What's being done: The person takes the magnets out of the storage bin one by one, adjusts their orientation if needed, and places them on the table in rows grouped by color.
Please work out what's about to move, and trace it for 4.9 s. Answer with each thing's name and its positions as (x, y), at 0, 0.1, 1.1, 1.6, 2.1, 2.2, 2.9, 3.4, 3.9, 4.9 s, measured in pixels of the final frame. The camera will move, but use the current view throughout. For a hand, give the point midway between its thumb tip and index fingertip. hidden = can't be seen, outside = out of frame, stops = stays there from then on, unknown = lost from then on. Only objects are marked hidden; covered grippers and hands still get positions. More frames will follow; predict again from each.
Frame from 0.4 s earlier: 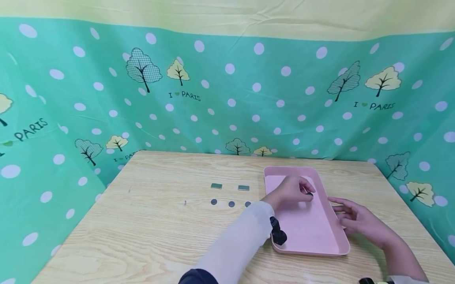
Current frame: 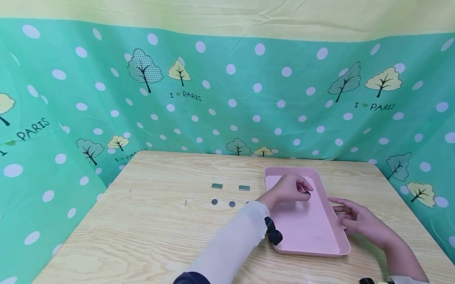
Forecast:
small round dark magnet: (309, 194) (308, 193) (299, 194) (288, 194) (278, 193) (276, 193) (264, 198) (249, 197) (235, 198) (206, 197)
left hand: (310, 196) (309, 196) (301, 195) (290, 196) (280, 194) (278, 195) (264, 199) (250, 198) (235, 199) (205, 197)

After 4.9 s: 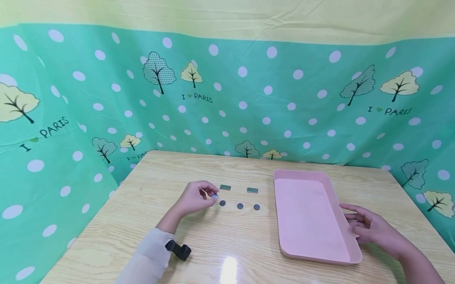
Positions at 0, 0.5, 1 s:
left hand: (214, 197) (207, 201) (206, 203)

